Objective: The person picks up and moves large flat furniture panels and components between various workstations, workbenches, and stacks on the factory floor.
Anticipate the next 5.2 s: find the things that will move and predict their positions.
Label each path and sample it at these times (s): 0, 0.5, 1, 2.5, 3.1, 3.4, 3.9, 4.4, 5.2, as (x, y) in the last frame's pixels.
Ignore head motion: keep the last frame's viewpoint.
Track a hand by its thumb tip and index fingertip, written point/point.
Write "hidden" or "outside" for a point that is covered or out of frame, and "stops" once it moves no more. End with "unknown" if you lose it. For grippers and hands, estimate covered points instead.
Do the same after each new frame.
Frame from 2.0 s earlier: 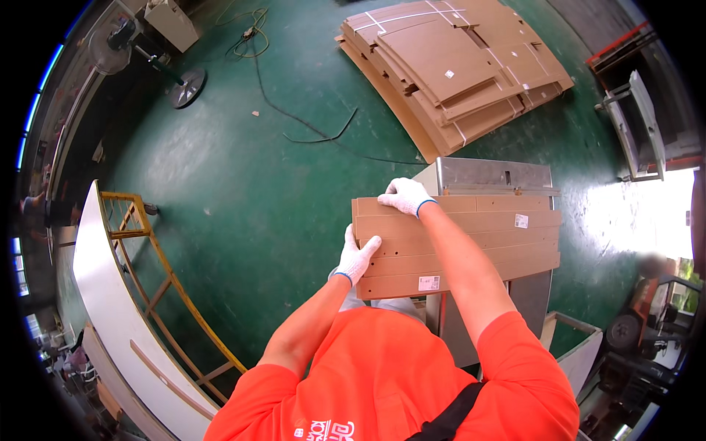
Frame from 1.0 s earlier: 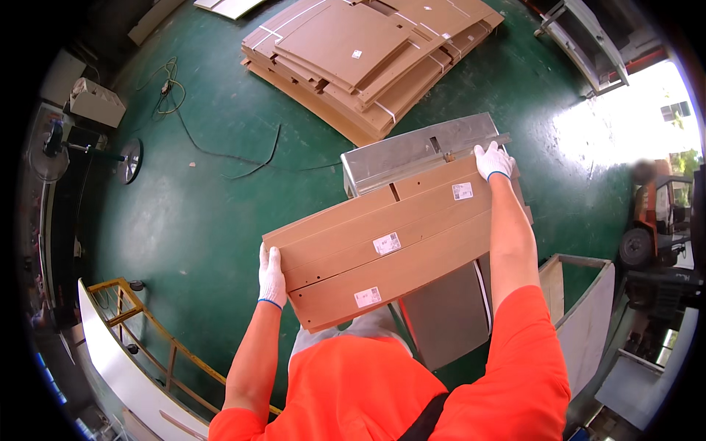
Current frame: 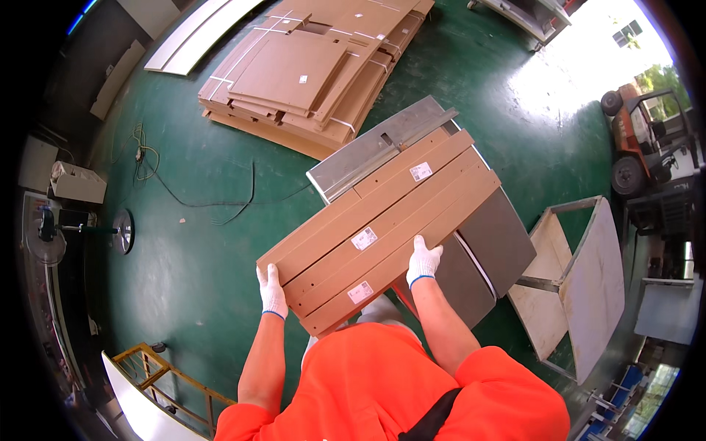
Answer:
stack of narrow wooden panels: (378, 229) (381, 225) (387, 218) (342, 247) hidden hidden hidden hidden hidden
left hand: (270, 265)/(261, 262) (272, 270)/(276, 266) (278, 258)/(290, 256) (302, 393)/(309, 395) (307, 380)/(316, 374) (313, 389)/(324, 384) (308, 383)/(320, 377) (288, 408)/(297, 402) (283, 404)/(296, 400)
right hand: (418, 236)/(439, 243) (408, 240)/(417, 242) (416, 232)/(420, 235) (313, 221)/(318, 197) (245, 323)/(240, 307) (245, 304)/(245, 290) (233, 323)/(230, 313) (222, 359)/(219, 348) (203, 334)/(205, 324)

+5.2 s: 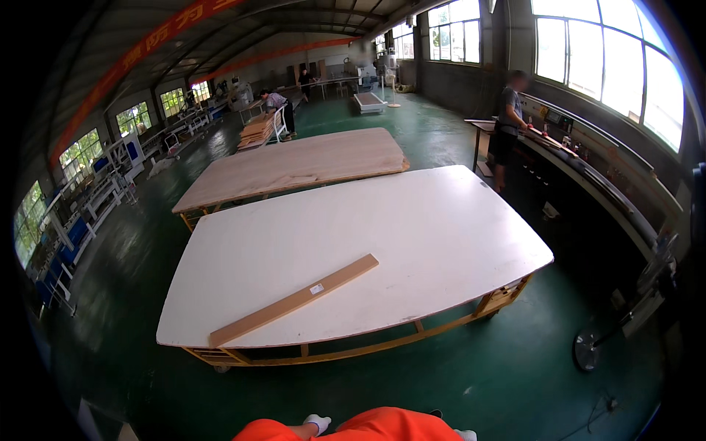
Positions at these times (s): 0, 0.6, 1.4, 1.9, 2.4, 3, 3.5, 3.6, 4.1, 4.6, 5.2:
long wooden strip with label: hidden hidden hidden hidden hidden hidden (467, 245) (467, 245) (464, 248) (461, 250) (460, 320)
shorter wooden strips with label: hidden hidden hidden hidden hidden hidden (466, 252) (466, 252) (466, 252) (453, 252) (450, 251)
left hand: (332, 418)/(321, 422) (418, 381)/(410, 383) (463, 344)/(454, 346) (462, 340)/(454, 343) (467, 375)/(459, 382) (468, 366)/(462, 370) (421, 367)/(414, 371) (407, 378)/(401, 383) (423, 417)/(419, 421) (450, 365)/(445, 374) (438, 352)/(435, 345)
right hand: (454, 428)/(457, 432) (496, 425)/(497, 429) (519, 393)/(516, 400) (528, 399)/(526, 407) (545, 395)/(544, 403) (534, 384)/(534, 390) (511, 352)/(512, 356) (506, 339)/(508, 340) (463, 257)/(457, 247) (460, 255)/(451, 258) (459, 341)/(438, 341)

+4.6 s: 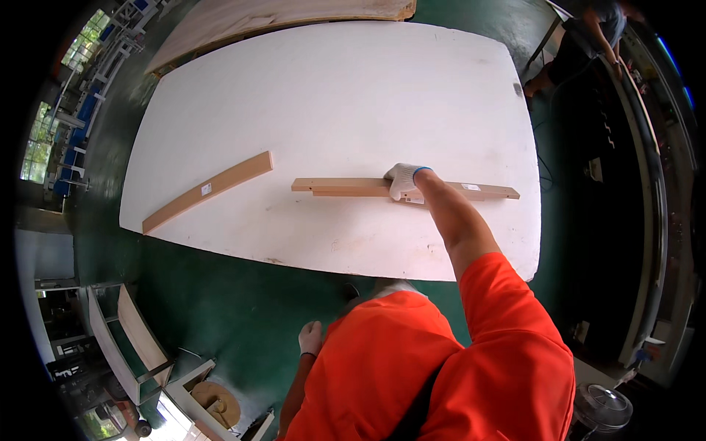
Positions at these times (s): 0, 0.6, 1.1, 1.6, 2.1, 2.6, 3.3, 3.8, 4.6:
stack of narrow wooden panels: hidden outside outside outside outside outside (208, 440) (211, 437) (218, 428)
long wooden strip with label: (408, 186) (324, 301) (262, 408) (205, 438) outside outside outside outside (236, 437)
left hand: (317, 321)/(316, 322) (282, 322)/(291, 307) (249, 421)/(252, 415) (241, 426)/(244, 419) outside outside (232, 439)/outside outside/(241, 438) (239, 439)/(249, 433)
right hand: (401, 196)/(392, 188) (307, 325)/(284, 313) (306, 363)/(289, 351) (230, 414)/(220, 407) outside/(224, 437) (201, 416)/(189, 406) (211, 421)/(198, 409) (202, 422)/(205, 413) (215, 418)/(215, 409)

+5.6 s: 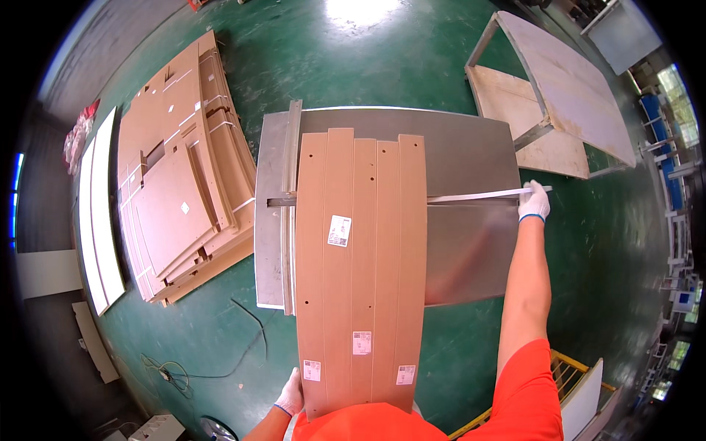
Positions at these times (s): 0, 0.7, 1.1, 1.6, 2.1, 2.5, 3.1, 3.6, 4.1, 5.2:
long wooden strip with label: (310, 270) (307, 283) (307, 283) (307, 283) (307, 283) (314, 282) (310, 285) (309, 283) (307, 290) (306, 281)
white plastic strapping band: (485, 195) (301, 200) (325, 194) (345, 164) (380, 149) (333, 216) (333, 216) (333, 216) (324, 227) (360, 223)
left hand: (296, 366)/(316, 364) (220, 229)/(219, 226) (190, 204)/(188, 198) (197, 171)/(203, 168) (284, 190)/(283, 187) (324, 339)/(307, 330) (326, 345)/(323, 339) (326, 343)/(322, 337) (315, 346)/(321, 342) (312, 367)/(326, 364)
right hand: (533, 180)/(531, 181) (481, 141)/(480, 122) (587, 170)/(587, 158) (601, 171)/(597, 163) (602, 166)/(597, 164) (411, 256)/(421, 242) (400, 253)/(414, 239) (399, 252)/(414, 238) (388, 364)/(402, 341) (400, 366)/(402, 353)

